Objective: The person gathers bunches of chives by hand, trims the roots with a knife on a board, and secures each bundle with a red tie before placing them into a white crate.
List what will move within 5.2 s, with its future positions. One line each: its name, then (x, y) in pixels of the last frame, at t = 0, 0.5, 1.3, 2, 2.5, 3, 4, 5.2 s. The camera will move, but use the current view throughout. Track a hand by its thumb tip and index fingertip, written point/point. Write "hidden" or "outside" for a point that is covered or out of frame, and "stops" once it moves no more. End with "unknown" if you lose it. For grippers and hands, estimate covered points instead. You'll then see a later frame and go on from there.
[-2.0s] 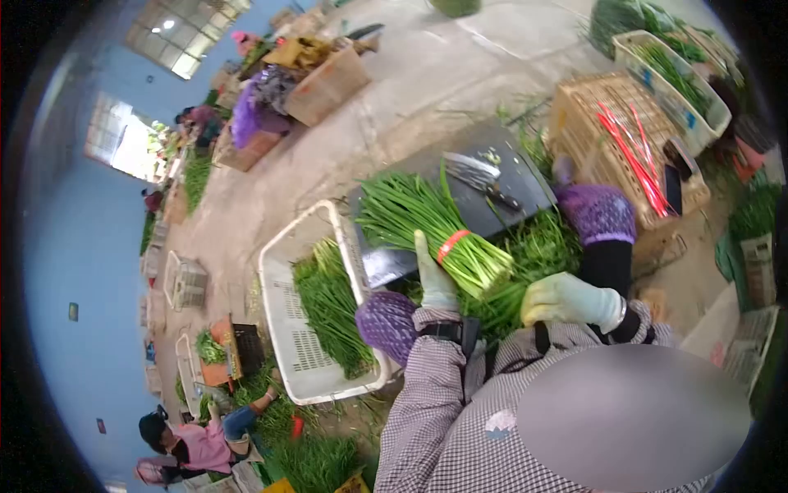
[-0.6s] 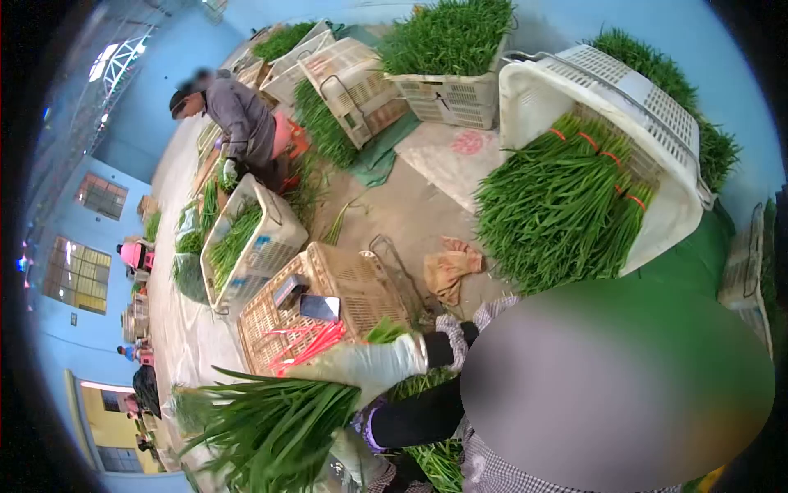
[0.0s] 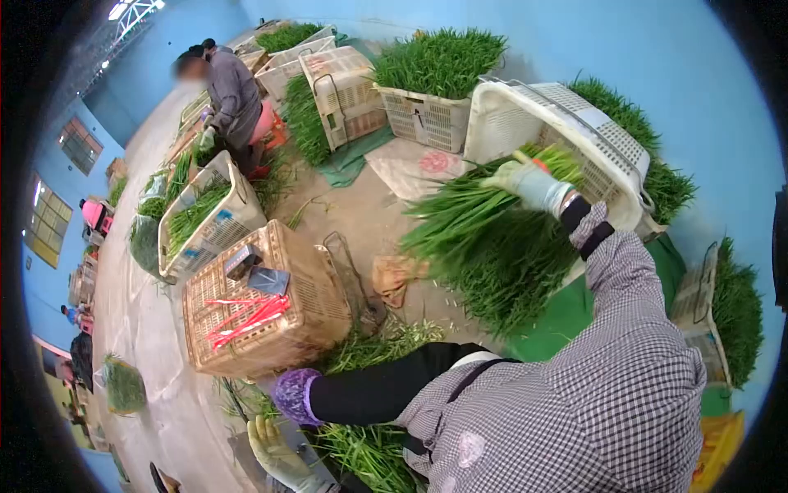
chive bundle tied with red band: (490, 205) (516, 224) (514, 219) (514, 219) (514, 219) (514, 219) (514, 219) hidden
knife with black handle: hidden hidden hidden (278, 471) (222, 437) (226, 429) (272, 456) (272, 456)
left hand: (255, 439)/(251, 417) (296, 486)/(287, 472) (278, 470)/(278, 455) outside (273, 471)/(260, 482) (260, 447)/(250, 447) (385, 437)/(366, 435) outside/(307, 492)
right hand: (523, 201)/(483, 182) (575, 210)/(592, 198) (430, 238)/(428, 223) (296, 470)/(284, 474) (234, 443)/(225, 433) (236, 433)/(226, 425) (268, 467)/(263, 462) outside

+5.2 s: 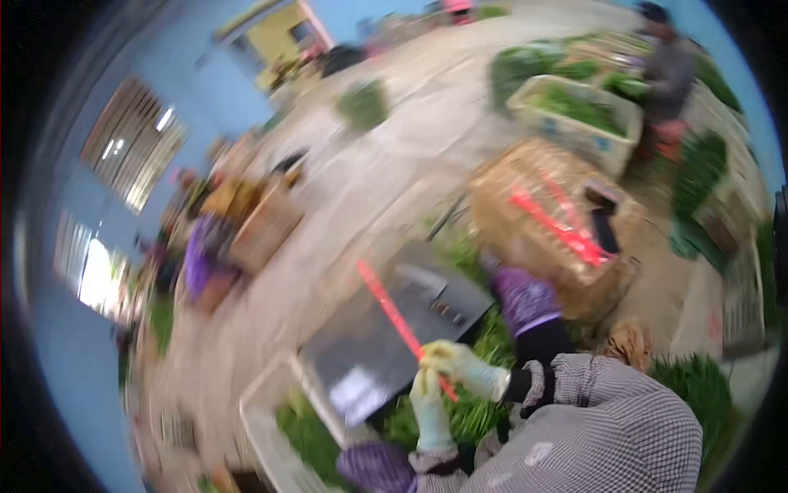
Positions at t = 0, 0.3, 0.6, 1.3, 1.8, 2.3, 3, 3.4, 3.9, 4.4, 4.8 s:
red tie strip: (401, 325) (431, 365) (383, 365) (379, 340) stops
loose bunch of chives: hidden hidden hidden (333, 453) (333, 453) (351, 451) (347, 446) (351, 442) (350, 441) (325, 455) (312, 453)
left hand: (434, 368)/(446, 366) (421, 424)/(436, 425) (370, 423)/(380, 412) (334, 468)/(330, 472) (359, 481)/(364, 479) (363, 475)/(361, 475) (381, 460)/(370, 465) (387, 460)/(368, 473) (385, 458)/(375, 459) (335, 476)/(343, 476) (317, 464)/(322, 460)
right hand: (427, 359)/(422, 354) (372, 362)/(366, 363) (362, 404)/(338, 400) (409, 363)/(386, 355) (400, 396)/(386, 394) (396, 405)/(386, 407) (394, 416)/(384, 419) (398, 411)/(387, 414) (396, 413)/(384, 417) (366, 406)/(355, 409) (320, 459)/(329, 451)

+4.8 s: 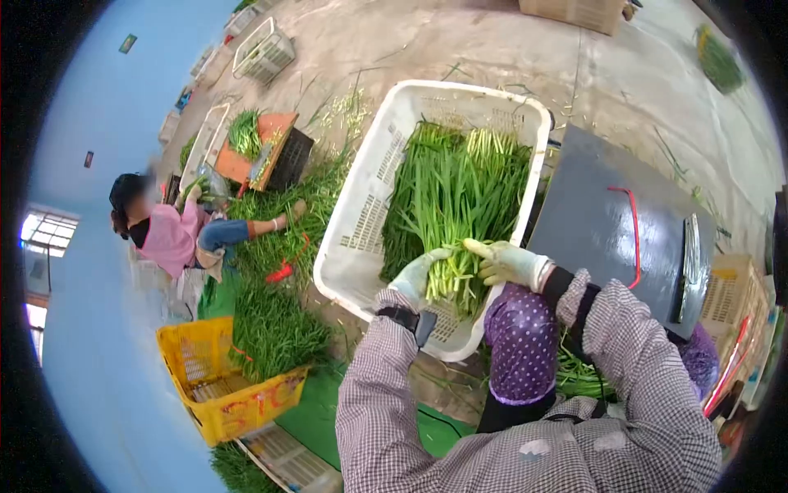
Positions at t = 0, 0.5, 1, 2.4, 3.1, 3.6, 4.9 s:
loose bunch of chives: (456, 234) (473, 224) (519, 189) (743, 243) (743, 291) (738, 300) (730, 278)
left hand: (448, 252)/(456, 253) (490, 259)/(485, 258) (456, 257)/(460, 258) (728, 309)/(733, 282) (755, 346)/(774, 282) unknown
right hand: (469, 261)/(470, 249) (482, 242)/(472, 248) (555, 227)/(538, 241) (735, 349)/(766, 283) (750, 318)/(775, 267) (754, 316)/(766, 283) (744, 315)/(748, 279)

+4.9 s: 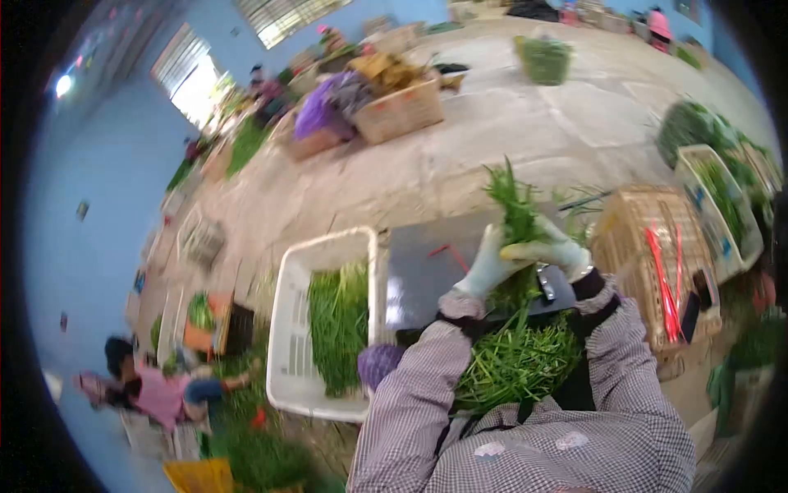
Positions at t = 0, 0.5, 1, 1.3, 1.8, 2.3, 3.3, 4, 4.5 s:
loose bunch of chives: (517, 237) (518, 238) (476, 287) (417, 356) (384, 389) (376, 389) (370, 394) (380, 397) (377, 396)
left hand: (531, 253)/(529, 230) (486, 300)/(443, 252) (498, 298)/(487, 255) (360, 327)/(366, 326) (304, 380)/(299, 363) (298, 403)/(289, 384) (300, 407)/(292, 389) (304, 410)/(298, 392) (309, 408)/(300, 391)
right hand: (510, 249)/(499, 225) (515, 207)/(511, 180) (462, 299)/(454, 250) (512, 298)/(509, 276) (435, 374)/(422, 349) (485, 332)/(475, 316) (431, 341)/(429, 335) (432, 357)/(426, 357) (506, 362)/(513, 364)

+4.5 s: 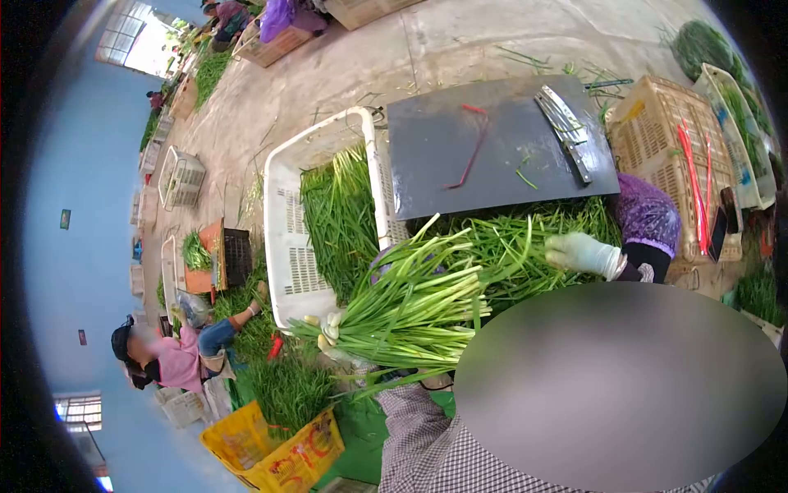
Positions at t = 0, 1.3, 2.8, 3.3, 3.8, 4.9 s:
left hand: (323, 340)/(309, 322) (321, 338)/(306, 315) (326, 336)/(312, 315) (329, 331)/(318, 310) (329, 326)/(317, 316) (325, 327)/(329, 324)
right hand: (549, 254)/(555, 257) (442, 233)/(435, 235) (473, 197)/(464, 205) (461, 227)/(457, 222) (480, 258)/(472, 256) (566, 217)/(553, 218)

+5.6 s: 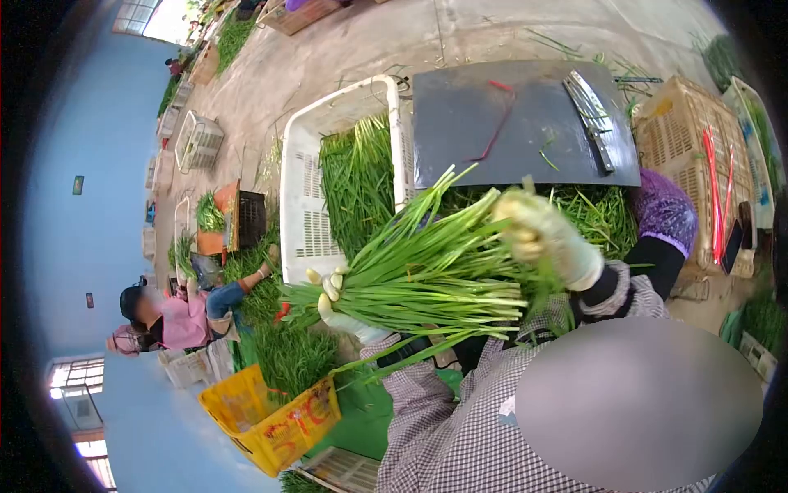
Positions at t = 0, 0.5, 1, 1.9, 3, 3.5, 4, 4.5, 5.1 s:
left hand: (323, 297)/(312, 271) (337, 286)/(331, 268) (334, 287)/(340, 280) (330, 271)/(329, 258) (338, 272)/(340, 267) (342, 271)/(345, 264) (341, 269)/(345, 263) (330, 276)/(331, 265) (333, 272)/(334, 260)
right hand: (507, 216)/(499, 224) (631, 184)/(619, 200) (671, 165)/(659, 170) (489, 269)/(497, 281) (505, 230)/(489, 224) (547, 237)/(545, 221) (535, 227)/(522, 238) (447, 250)/(453, 249) (453, 251)/(456, 240)

